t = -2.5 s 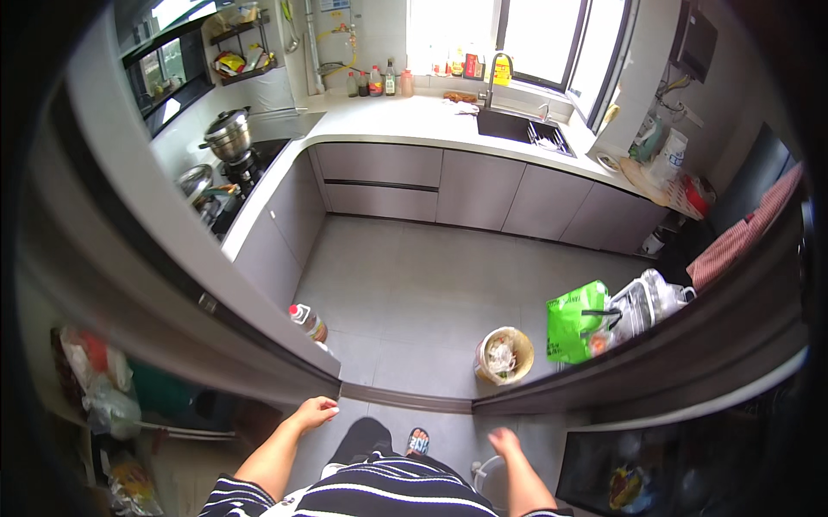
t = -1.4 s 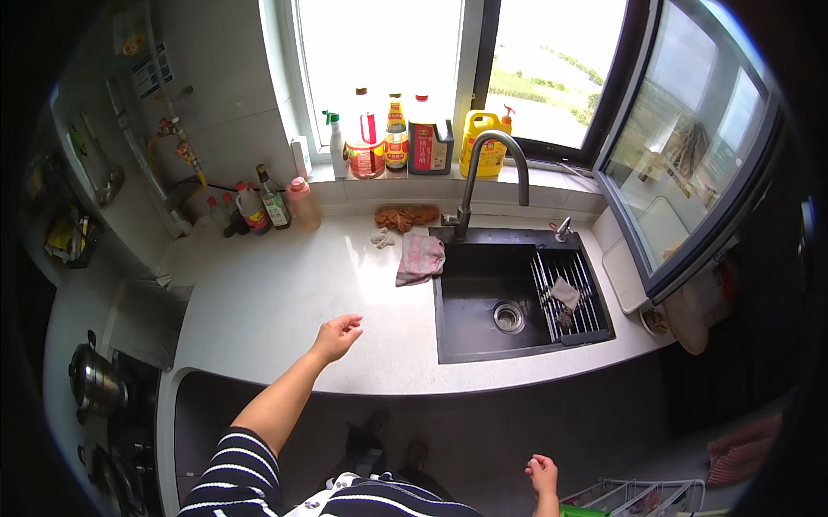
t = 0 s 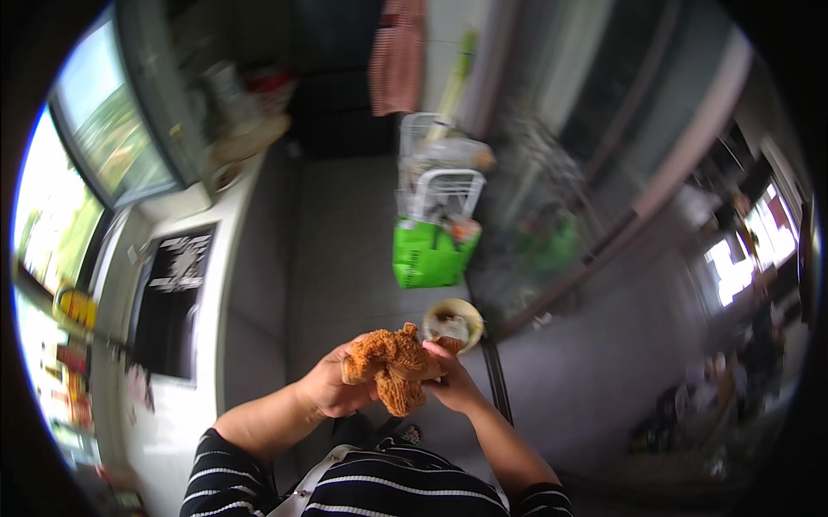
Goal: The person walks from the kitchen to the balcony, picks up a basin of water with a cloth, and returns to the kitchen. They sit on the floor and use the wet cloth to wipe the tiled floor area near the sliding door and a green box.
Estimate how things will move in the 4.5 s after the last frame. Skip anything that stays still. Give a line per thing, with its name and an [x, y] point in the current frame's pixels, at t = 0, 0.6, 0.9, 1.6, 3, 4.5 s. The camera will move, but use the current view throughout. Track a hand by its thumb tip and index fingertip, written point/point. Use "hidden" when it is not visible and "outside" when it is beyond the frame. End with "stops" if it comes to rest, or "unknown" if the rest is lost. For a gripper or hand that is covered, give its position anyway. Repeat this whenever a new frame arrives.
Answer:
orange cloth: [391, 364] [617, 363] [650, 372] [703, 315] [746, 277] [761, 285]
left hand: [358, 355]/[389, 334] [616, 314]/[615, 321] [665, 315]/[659, 321] [715, 299]/[714, 303] [752, 268]/[752, 270] [756, 265]/[755, 265]
right hand: [420, 384]/[425, 346] [654, 387]/[650, 386] [670, 394]/[666, 397] [722, 304]/[718, 302] [747, 297]/[747, 302] [767, 282]/[765, 279]

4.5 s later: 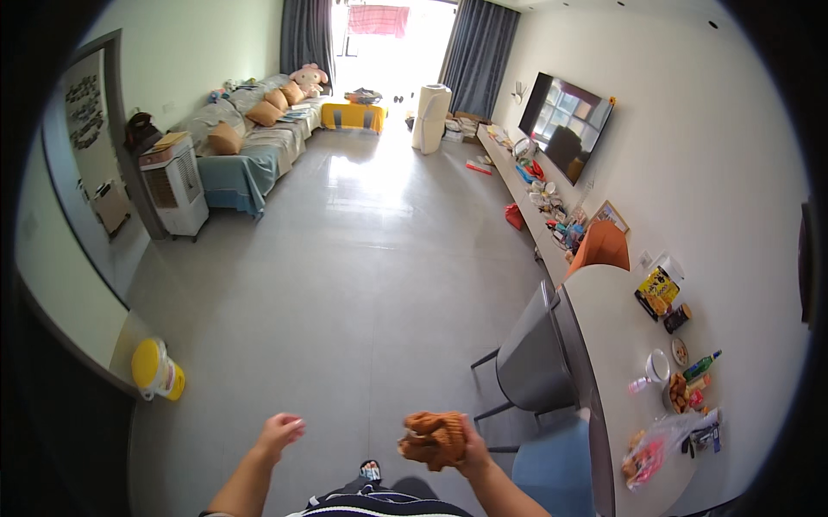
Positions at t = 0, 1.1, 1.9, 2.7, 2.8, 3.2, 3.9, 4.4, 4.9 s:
orange cloth: [433, 439] [443, 170] [411, 115] [406, 90] [408, 91] [418, 91] [430, 87] [440, 88] [474, 84]
left hand: [301, 422]/[301, 420] [391, 137]/[390, 141] [380, 105]/[379, 107] [381, 89]/[380, 91] [392, 84]/[392, 85] [407, 78]/[407, 79] [408, 74]/[408, 75] [418, 76]/[418, 77] [431, 78]/[430, 80]
right hand: [466, 416]/[433, 419] [449, 134]/[437, 137] [418, 92]/[412, 95] [413, 76]/[409, 77] [414, 76]/[410, 77] [422, 77]/[419, 78] [432, 75]/[430, 77] [444, 77]/[442, 78] [471, 74]/[471, 77]

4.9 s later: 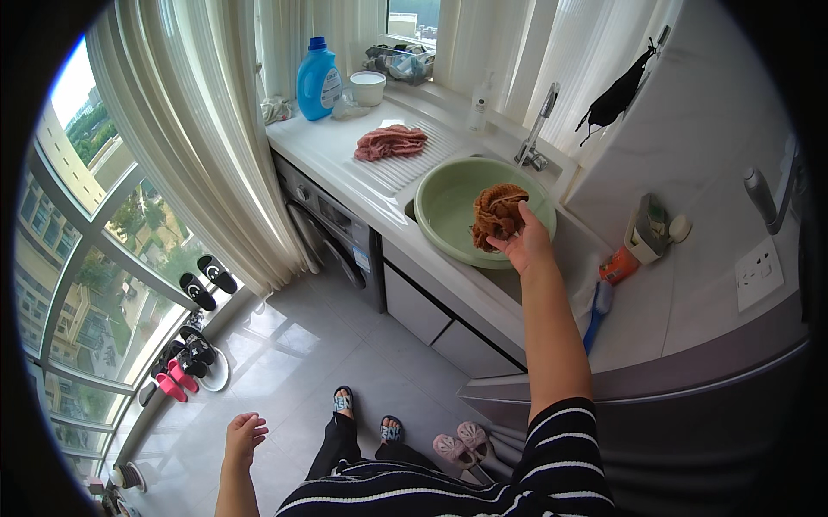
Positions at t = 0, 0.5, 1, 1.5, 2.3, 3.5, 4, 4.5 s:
orange cloth: [498, 215] [487, 231] [487, 231] [487, 231] [486, 230] [390, 215] [288, 288] [222, 422]
light green plastic basin: [481, 212] [481, 212] [481, 212] [481, 212] [484, 218] [367, 201] [257, 299] [200, 444]
left hand: [254, 417]/[256, 416] [332, 275]/[333, 274] [361, 242]/[363, 240] [402, 216]/[392, 214] [421, 216]/[417, 220] [306, 235]/[296, 231] [243, 368]/[235, 370] [227, 502]/[227, 503]
right hand: [523, 204]/[512, 206] [555, 203]/[555, 209] [553, 154]/[545, 173] [549, 226]/[565, 231] [535, 256]/[543, 244] [475, 221]/[474, 197] [346, 244]/[331, 227] [228, 371]/[213, 358]

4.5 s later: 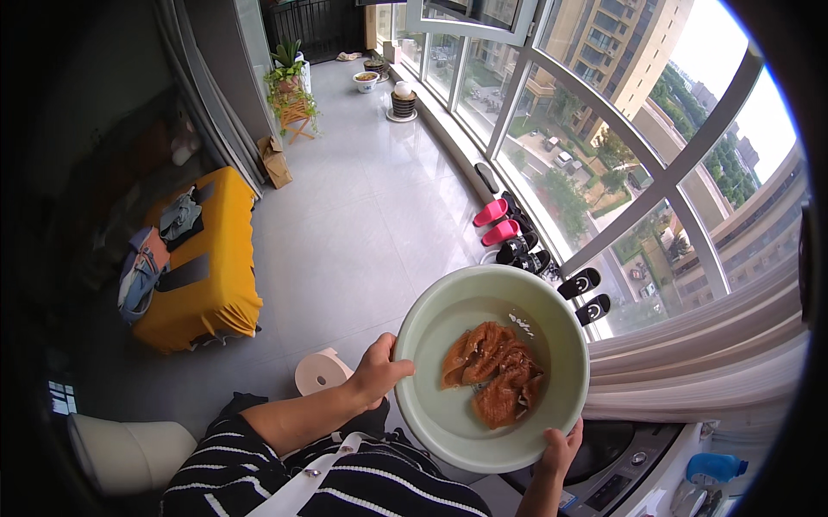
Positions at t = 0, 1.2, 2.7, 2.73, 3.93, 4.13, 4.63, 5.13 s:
orange cloth: [493, 371] [294, 210] [113, 356] [111, 357] [63, 352] [60, 355] [52, 377] hidden
light green plastic basin: [492, 368] [283, 202] [101, 353] [99, 354] [56, 349] [54, 354] [48, 375] hidden
left hand: [412, 364]/[407, 351] [263, 259]/[268, 263] [119, 394]/[124, 396] [117, 395]/[121, 397] [63, 377]/[67, 377] [60, 379]/[64, 379] [53, 393]/[56, 393] unknown
right hand: [550, 430]/[563, 405] [346, 167]/[339, 154] [104, 304]/[98, 306] [102, 306]/[96, 308] [57, 318]/[56, 317] [54, 325]/[53, 325] [46, 349]/[45, 349] unknown

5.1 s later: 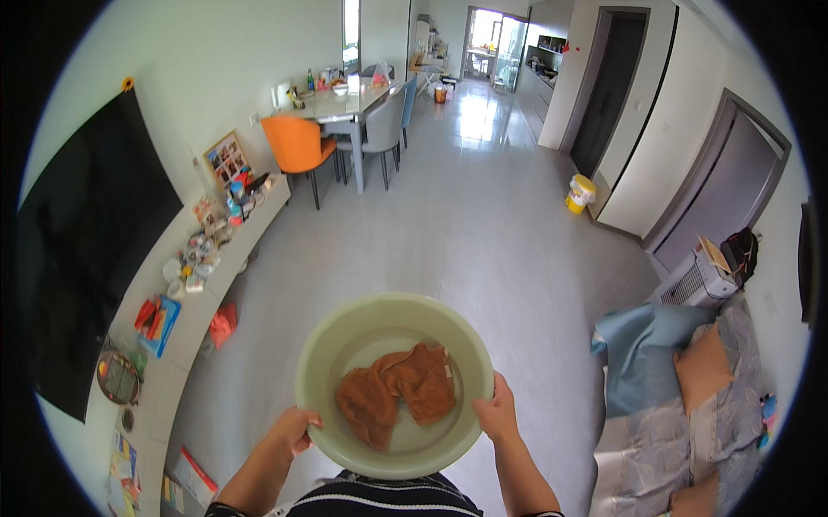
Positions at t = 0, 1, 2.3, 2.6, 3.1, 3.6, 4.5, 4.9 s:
orange cloth: [395, 390] [454, 155] [480, 93] [484, 88] [491, 79] [495, 73] [493, 66] [491, 64]
light green plastic basin: [395, 385] [456, 143] [483, 86] [487, 82] [493, 74] [497, 69] [494, 63] [492, 61]
left hand: [318, 421]/[325, 408] [421, 150]/[421, 151] [466, 88]/[466, 88] [472, 83]/[472, 84] [480, 76]/[480, 77] [486, 70]/[486, 70] [487, 63]/[486, 64] [486, 61]/[485, 62]
right hand: [475, 396]/[480, 367] [490, 146]/[492, 143] [501, 89]/[501, 88] [502, 84]/[503, 85] [507, 74]/[507, 74] [509, 71]/[509, 71] [503, 63]/[503, 63] [500, 61]/[499, 61]

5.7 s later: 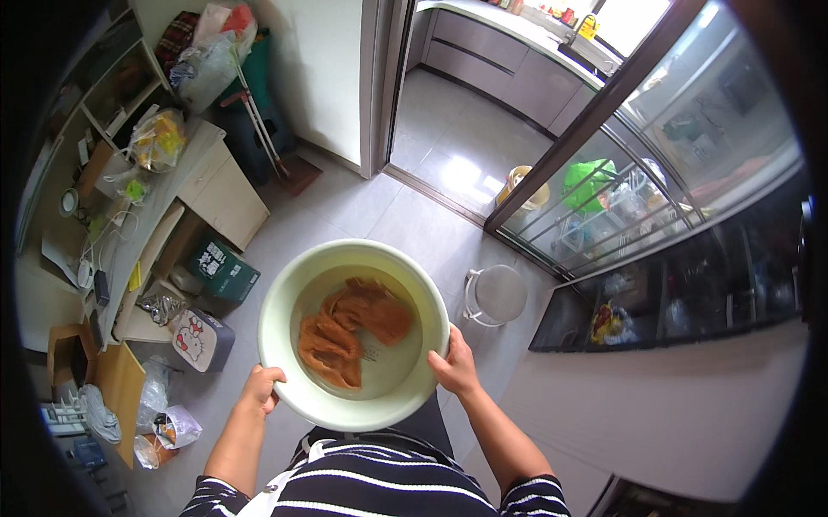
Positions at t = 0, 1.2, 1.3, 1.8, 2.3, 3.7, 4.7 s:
orange cloth: [352, 328] [360, 252] [357, 257] stops
light green plastic basin: [353, 335] [365, 254] [362, 258] [357, 266] [356, 262] [353, 259] [354, 255]
low round white wheeled stool: [494, 296] [494, 296] [494, 296] [494, 296] [490, 306] [433, 309] [436, 296]
left hand: [282, 378]/[288, 366] [346, 289]/[342, 293] [347, 291]/[343, 294] [338, 289]/[335, 293] [327, 277]/[313, 287] [321, 269]/[314, 267] [350, 262]/[342, 255]
right hand: [429, 350]/[438, 319] [399, 238]/[405, 233] [395, 241]/[400, 235] [433, 281]/[432, 279] [494, 315]/[493, 316] [452, 319]/[452, 325] [380, 255]/[377, 252]

